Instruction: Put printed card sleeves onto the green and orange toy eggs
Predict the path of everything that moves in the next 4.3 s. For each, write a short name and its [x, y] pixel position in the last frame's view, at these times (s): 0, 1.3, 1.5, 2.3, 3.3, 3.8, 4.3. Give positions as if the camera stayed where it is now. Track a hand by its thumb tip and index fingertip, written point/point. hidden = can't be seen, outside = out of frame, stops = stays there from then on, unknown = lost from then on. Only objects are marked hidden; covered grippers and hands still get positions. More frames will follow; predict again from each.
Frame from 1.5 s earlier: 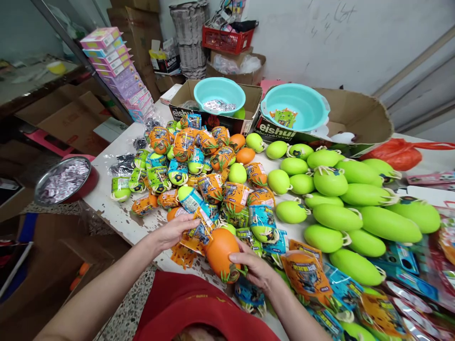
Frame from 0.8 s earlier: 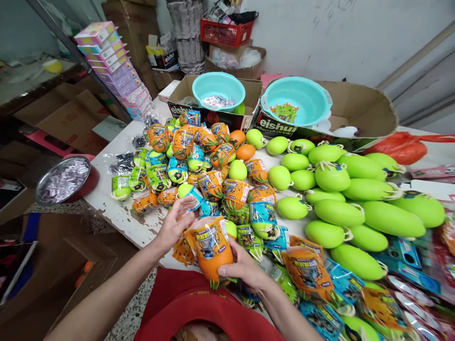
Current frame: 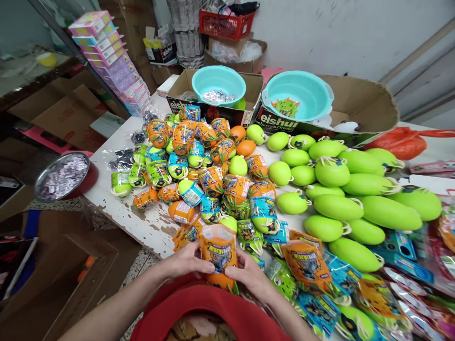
orange toy egg: [219, 258] [232, 224] [232, 171] [208, 155] stops
orange printed sleeve: [218, 249] [232, 226] [232, 171] [206, 154] stops
orange printed sleeve: hidden hidden hidden [188, 240] [234, 210] [205, 191] [194, 188]
left hand: [215, 268]/[220, 248] [220, 241]/[226, 225] [199, 211]/[201, 205] [182, 230]/[183, 235] [226, 213]/[226, 212] [196, 188]/[191, 183] [189, 185]/[184, 184]
right hand: [228, 268]/[219, 247] [236, 240]/[230, 224] [229, 180]/[229, 174] [216, 184]/[223, 176] [233, 213]/[235, 216] [256, 139]/[262, 141] [248, 130]/[251, 131]

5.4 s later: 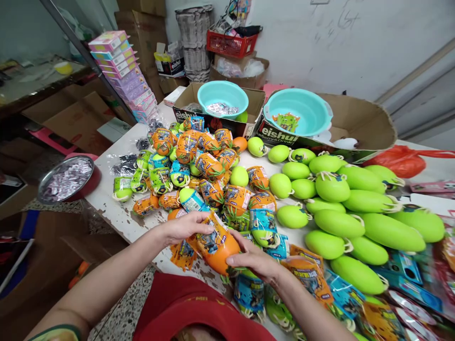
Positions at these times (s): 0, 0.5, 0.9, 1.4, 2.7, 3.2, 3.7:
orange toy egg: [221, 250] [220, 246] [214, 267] [211, 273] [190, 126] [190, 130] [190, 130]
orange printed sleeve: [211, 236] [215, 230] [213, 252] [210, 270] [192, 125] [192, 129] [192, 129]
orange printed sleeve: hidden hidden hidden hidden [184, 240] [184, 247] [179, 254]
left hand: [216, 231]/[223, 227] [199, 214]/[203, 204] [207, 263]/[217, 245] [198, 290]/[212, 269] [183, 125]/[181, 120] [182, 241]/[177, 242] [173, 247]/[175, 252]
right hand: [232, 258]/[220, 230] [228, 256]/[221, 228] [226, 267]/[220, 244] [218, 293]/[210, 270] unknown

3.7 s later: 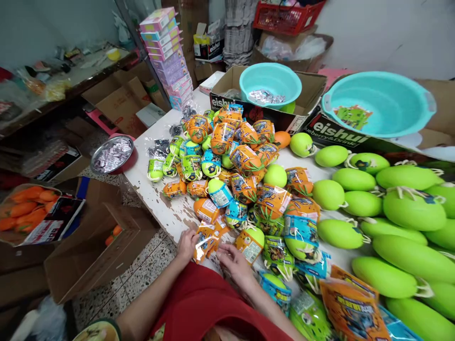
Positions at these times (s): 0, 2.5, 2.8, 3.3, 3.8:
orange toy egg: [282, 139] [331, 152] [284, 240] [266, 260] [252, 269]
orange printed sleeve: [205, 242] [226, 197] [260, 212] [262, 242] [253, 251]
left hand: [198, 234]/[199, 239] [219, 190]/[213, 187] [255, 200]/[251, 197] [278, 239]/[280, 244] [252, 271]/[257, 249]
right hand: [218, 252]/[218, 247] [335, 143]/[325, 147] [310, 244]/[288, 225] [281, 282]/[262, 235] [261, 294]/[257, 246]

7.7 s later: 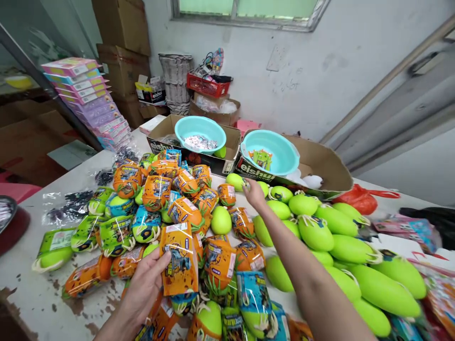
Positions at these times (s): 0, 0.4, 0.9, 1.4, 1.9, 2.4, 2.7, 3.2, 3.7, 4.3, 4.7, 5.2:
green toy egg: [235, 182] [235, 179] [236, 182] [254, 206] [231, 322] outside outside outside outside outside outside [209, 338]
orange printed sleeve: [179, 259] [176, 251] [179, 254] [186, 263] outside outside outside [201, 331] [202, 326] [207, 328] [204, 323] [196, 322]
left hand: [174, 249]/[180, 241] [170, 247]/[175, 241] [173, 250]/[176, 244] [182, 253]/[185, 245] [194, 311]/[191, 303] [193, 317]/[199, 307] [204, 339]/[213, 327] [188, 325]/[190, 282] outside/[209, 306] outside/[210, 305] outside/[196, 287] [190, 340]/[185, 279]
right hand: [245, 187]/[245, 179] [232, 185]/[240, 174] [236, 190]/[241, 178] [251, 209]/[254, 198] [251, 322]/[233, 299] outside/[222, 311] outside/[211, 309] outside/[209, 314] outside/[213, 296] outside/[215, 302] outside/[221, 314] outside/[225, 292]

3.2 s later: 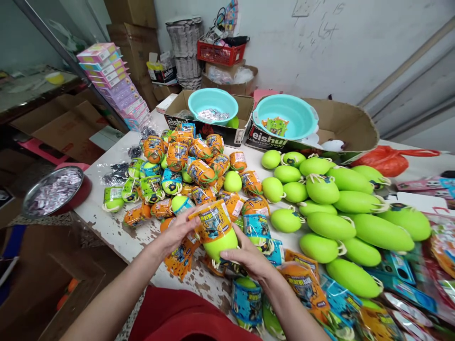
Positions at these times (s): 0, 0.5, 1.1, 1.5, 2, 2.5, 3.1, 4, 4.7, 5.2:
green toy egg: [220, 240] [220, 238] [218, 237] [222, 231] [219, 231] [211, 264] [206, 280] [229, 229] [254, 158] [255, 159]
orange printed sleeve: [213, 222] [214, 220] [218, 223] [215, 220] [210, 222] [208, 249] [206, 280] [229, 235] [254, 157] [255, 158]
left hand: [205, 219]/[206, 205] [216, 239]/[219, 218] [217, 232]/[220, 221] [210, 231]/[210, 208] [206, 228]/[202, 207] [210, 257]/[214, 234] [203, 292]/[213, 267] [225, 242]/[225, 221] [179, 250]/[177, 246] [178, 248]/[176, 250]
right hand: [223, 253]/[219, 224] [224, 234]/[222, 215] [224, 235]/[224, 219] [225, 244]/[228, 226] [219, 245]/[231, 217] [221, 263]/[216, 237] [218, 295]/[211, 271] [235, 248]/[231, 225] [248, 158]/[254, 161] unknown

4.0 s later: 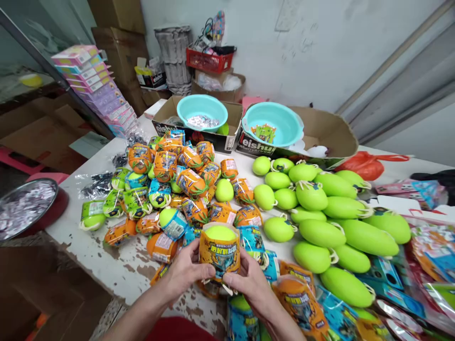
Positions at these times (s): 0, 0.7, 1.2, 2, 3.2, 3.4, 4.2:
green toy egg: [220, 248] [244, 166] stops
orange printed sleeve: [220, 255] [244, 164] stops
green toy egg: [224, 190] [224, 190] [224, 190] [224, 190] [222, 192] [233, 178] [220, 288]
orange printed sleeve: hidden [173, 271] [173, 277] [195, 272] [179, 234] [177, 230] [204, 267]
left hand: [215, 268]/[215, 239] [167, 271]/[165, 265] [166, 267]/[164, 270] [192, 267]/[192, 259] unknown
right hand: [226, 276]/[222, 244] [238, 166]/[244, 168] unknown

